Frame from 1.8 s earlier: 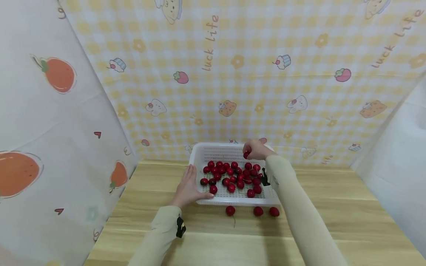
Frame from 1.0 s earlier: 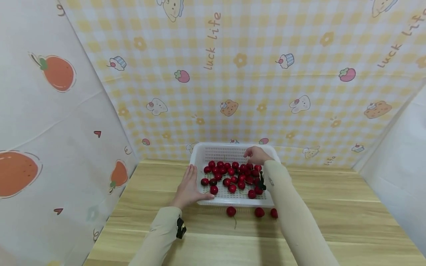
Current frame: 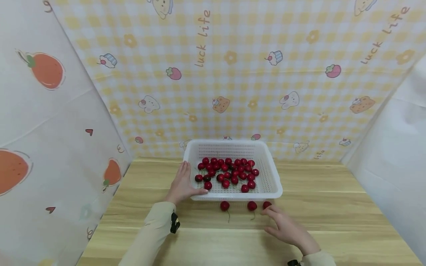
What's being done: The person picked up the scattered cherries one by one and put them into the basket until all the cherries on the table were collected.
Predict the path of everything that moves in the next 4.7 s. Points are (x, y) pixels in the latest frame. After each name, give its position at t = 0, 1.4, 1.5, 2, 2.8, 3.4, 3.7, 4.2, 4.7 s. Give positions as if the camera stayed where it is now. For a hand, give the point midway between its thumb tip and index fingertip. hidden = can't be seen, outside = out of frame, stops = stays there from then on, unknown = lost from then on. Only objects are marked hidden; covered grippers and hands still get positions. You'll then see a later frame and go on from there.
red cherry: (267, 205) (262, 205) (257, 191) (223, 161) (217, 167) (216, 186) stops
right hand: (261, 222) (255, 208) (251, 195) (220, 166) (215, 172) (209, 179) (216, 214) (219, 223) (221, 215)

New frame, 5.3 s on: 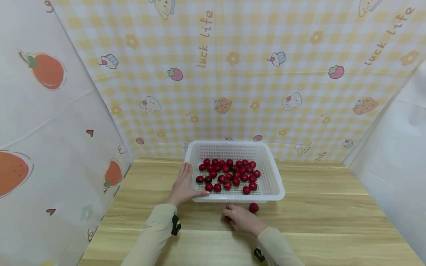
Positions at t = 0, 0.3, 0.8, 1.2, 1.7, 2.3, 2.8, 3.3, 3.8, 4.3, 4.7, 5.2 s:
red cherry: (228, 216) (230, 218) (231, 162) (228, 174) (230, 178) (239, 192) stops
red cherry: (254, 208) (254, 208) (254, 208) (254, 208) (254, 208) (254, 208) (254, 208) (251, 212) (250, 221) (242, 191) (233, 162) (232, 168)
right hand: (225, 223) (226, 222) (229, 168) (230, 177) (231, 180) (231, 191) (248, 222) (247, 219) (246, 226) (238, 197) (230, 168) (230, 173)

